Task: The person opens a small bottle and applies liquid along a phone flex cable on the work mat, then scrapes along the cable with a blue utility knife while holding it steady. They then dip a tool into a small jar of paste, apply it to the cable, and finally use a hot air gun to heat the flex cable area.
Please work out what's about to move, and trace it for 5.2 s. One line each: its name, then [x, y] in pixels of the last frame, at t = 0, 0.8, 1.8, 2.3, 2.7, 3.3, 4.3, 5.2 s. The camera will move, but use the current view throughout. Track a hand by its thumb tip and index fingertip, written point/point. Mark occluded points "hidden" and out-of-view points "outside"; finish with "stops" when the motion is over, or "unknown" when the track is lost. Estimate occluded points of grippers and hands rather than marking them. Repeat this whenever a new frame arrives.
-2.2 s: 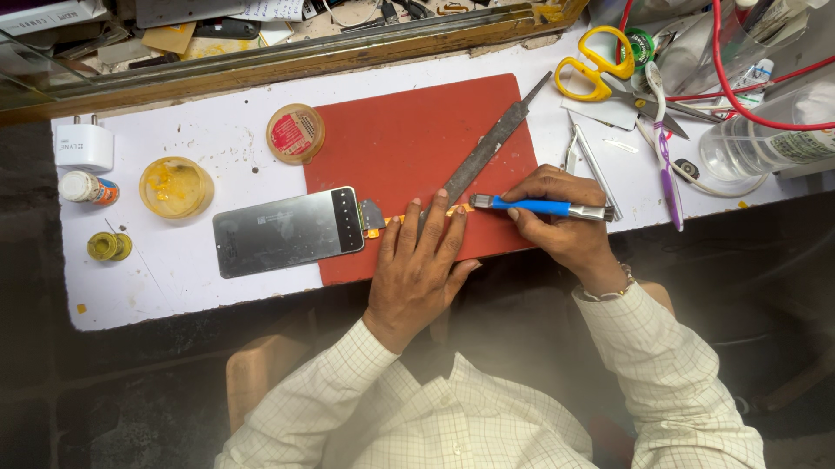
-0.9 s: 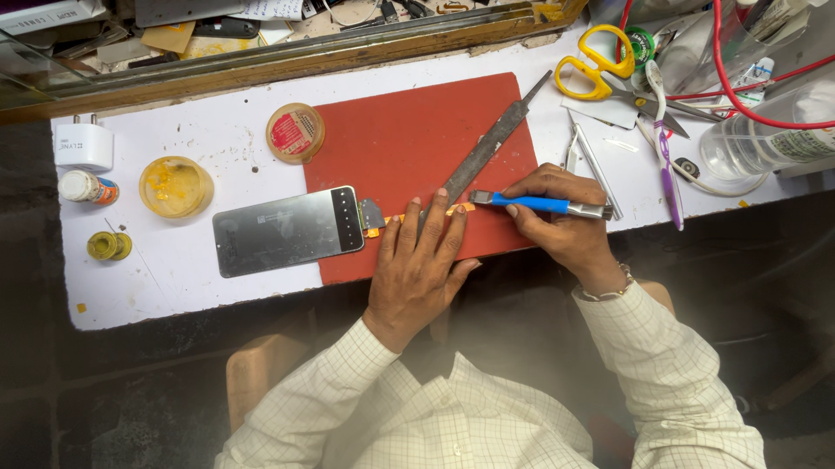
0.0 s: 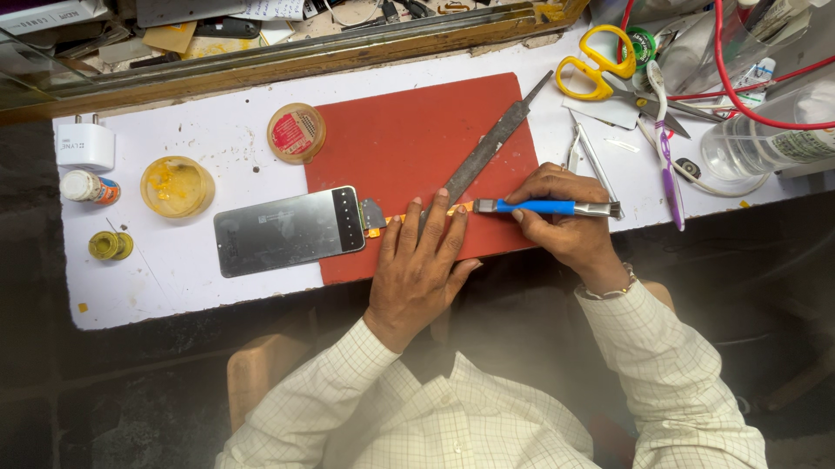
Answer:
blue utility knife: [547, 207] [543, 207] [548, 208] [584, 189] [592, 173] [644, 120] [658, 137] [631, 151]
right hand: [519, 214]/[512, 200] [518, 213]/[510, 198] [519, 213]/[512, 199] [556, 181]/[562, 167] [583, 169]/[598, 151] [639, 123]/[634, 97] [648, 150]/[652, 124] [596, 170]/[606, 164]

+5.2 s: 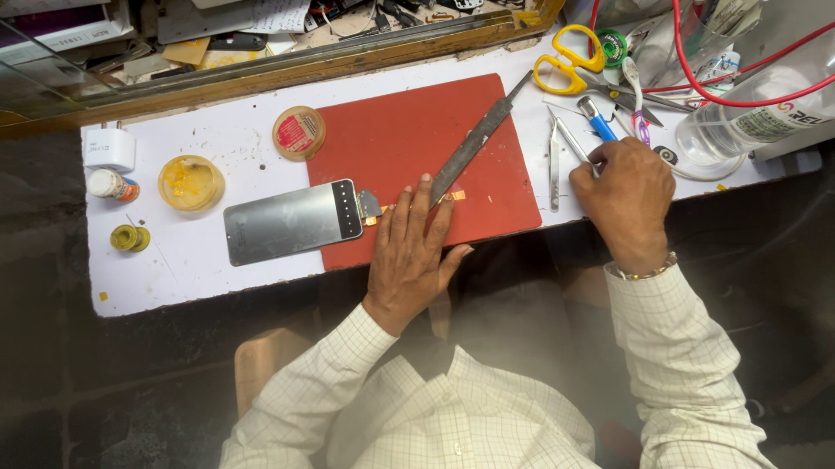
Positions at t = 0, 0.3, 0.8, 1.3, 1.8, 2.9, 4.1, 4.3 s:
silver craft knife: [578, 154] [589, 149] [591, 171] [579, 187] [578, 261] [514, 254] [496, 260] [504, 235]
small jar of yellow paste: [192, 184] [192, 184] [192, 184] [191, 184] [397, 226] [416, 235] [416, 238] [393, 222]
left hand: [470, 246]/[447, 191] [384, 217]/[328, 168] [243, 198]/[146, 174] [232, 189]/[144, 169] [420, 256]/[363, 190] [443, 267]/[388, 199] [443, 268]/[391, 201] [420, 251]/[361, 188]
right hand: [586, 167]/[595, 161] [599, 166]/[600, 164] [595, 167]/[594, 155] [581, 184]/[588, 163] [582, 232]/[580, 216] [523, 250]/[513, 225] [501, 254]/[495, 241] [523, 225]/[512, 211]

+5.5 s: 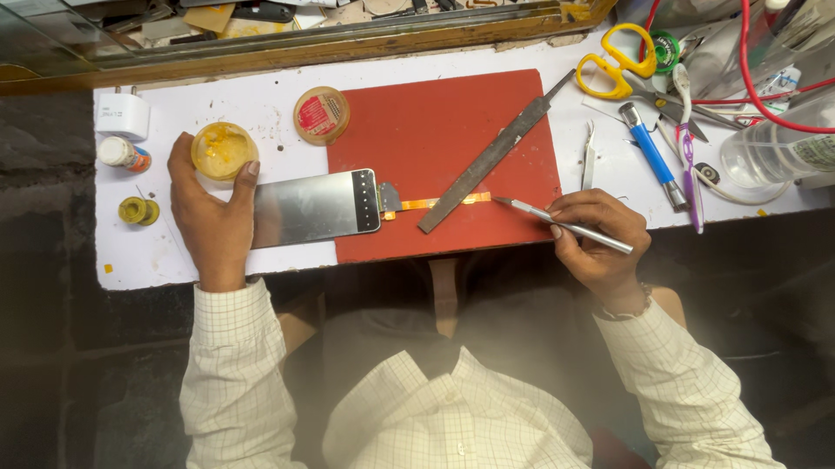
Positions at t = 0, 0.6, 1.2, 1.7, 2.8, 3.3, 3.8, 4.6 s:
silver craft knife: [565, 225] [561, 227] [561, 228] [559, 226] [567, 223] [580, 260] [525, 284] [587, 216]
small jar of yellow paste: [223, 152] [223, 154] [223, 154] [223, 154] [219, 156] [420, 224] [459, 250] [429, 222]
left hand: [254, 167]/[187, 137] [240, 161]/[177, 140] [241, 161]/[179, 139] [242, 161]/[179, 139] [253, 168]/[180, 142] [438, 257]/[384, 196] [477, 286]/[436, 227] [451, 257]/[407, 203]
right hand: [557, 223]/[559, 214] [555, 225]/[557, 216] [557, 227]/[557, 219] [553, 224]/[555, 216] [558, 222]/[561, 215] [561, 252]/[568, 243] [508, 276]/[512, 268] [571, 216]/[579, 206]

